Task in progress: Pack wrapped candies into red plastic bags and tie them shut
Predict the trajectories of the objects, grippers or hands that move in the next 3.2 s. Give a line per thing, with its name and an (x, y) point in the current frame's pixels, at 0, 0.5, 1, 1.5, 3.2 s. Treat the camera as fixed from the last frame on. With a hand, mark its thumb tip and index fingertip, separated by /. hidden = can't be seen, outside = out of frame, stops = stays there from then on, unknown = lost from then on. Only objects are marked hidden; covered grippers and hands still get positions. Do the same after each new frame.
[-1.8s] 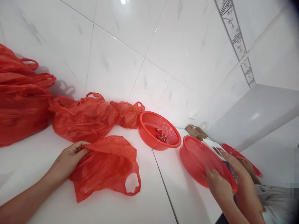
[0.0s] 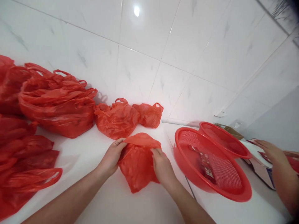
red plastic bag: (139, 161) (136, 143) (141, 157) (136, 149) (139, 156)
handful of red wrapped candies: (207, 170) (207, 170) (207, 170) (207, 170) (201, 156)
left hand: (131, 142)/(131, 143) (143, 163)/(150, 166) (123, 156)/(136, 147) (121, 145)/(122, 136) (121, 144)/(121, 138)
right hand: (155, 158)/(148, 152) (148, 164)/(143, 145) (149, 159)/(145, 145) (145, 158)/(145, 140) (199, 156)/(199, 156)

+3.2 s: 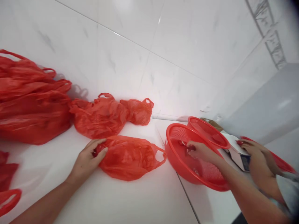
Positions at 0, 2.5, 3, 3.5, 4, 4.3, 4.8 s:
handful of red wrapped candies: (191, 151) (124, 151) stops
handful of red patterned wrapped candies: (184, 144) hidden hidden hidden (128, 151) (132, 156) (132, 156)

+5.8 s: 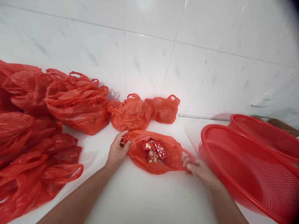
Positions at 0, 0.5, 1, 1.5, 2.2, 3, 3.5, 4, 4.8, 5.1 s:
left hand: (130, 140)/(128, 132) (147, 158)/(155, 156) (147, 160)/(148, 148) (146, 160)/(151, 148) (150, 164)/(154, 157) (145, 153)/(149, 148) (157, 158)/(162, 149) (158, 161)/(162, 153) (160, 157)/(163, 150) (161, 159)/(163, 149)
right hand: (186, 164)/(186, 169) (182, 169)/(187, 173) stops

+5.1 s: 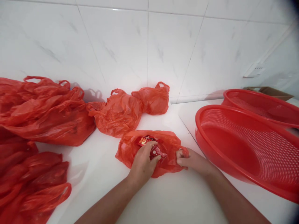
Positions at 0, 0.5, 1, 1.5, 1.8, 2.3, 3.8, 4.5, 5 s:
handful of red wrapped candies: (145, 141) (145, 141) (145, 141) (145, 141) (143, 143) (142, 142) hidden (142, 149) (142, 149)
left hand: (157, 155)/(157, 145) (142, 146)/(149, 140) (140, 147)/(141, 141) (140, 143)/(141, 142) stops

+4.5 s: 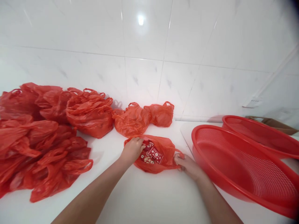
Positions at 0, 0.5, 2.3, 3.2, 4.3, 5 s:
red plastic bag: (152, 154) (152, 155) (149, 137) (141, 146) (144, 165) (148, 144)
left hand: (143, 145)/(144, 145) (149, 162)/(146, 157) (123, 94)/(118, 85) (133, 143)/(132, 135) (129, 162)/(132, 158) (139, 125)/(141, 126)
right hand: (174, 158)/(180, 163) (173, 160)/(179, 164) (197, 107)/(196, 112) (157, 141)/(159, 128) (160, 170)/(152, 158) (161, 120)/(150, 128)

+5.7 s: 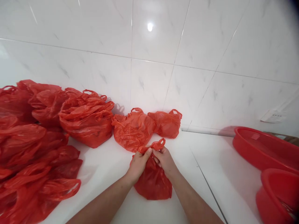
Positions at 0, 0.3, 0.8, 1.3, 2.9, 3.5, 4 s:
red plastic bag: (153, 177) (152, 177) (154, 176) (154, 168) hidden outside outside
left hand: (153, 151)/(155, 151) (147, 146)/(150, 150) (153, 155)/(153, 156) (172, 193)/(174, 198) unknown
right hand: (152, 148)/(152, 149) (157, 150)/(151, 151) (156, 154)/(153, 150) (163, 149)/(161, 146) (163, 149)/(162, 147) (163, 149)/(162, 147) (160, 150)/(159, 145)

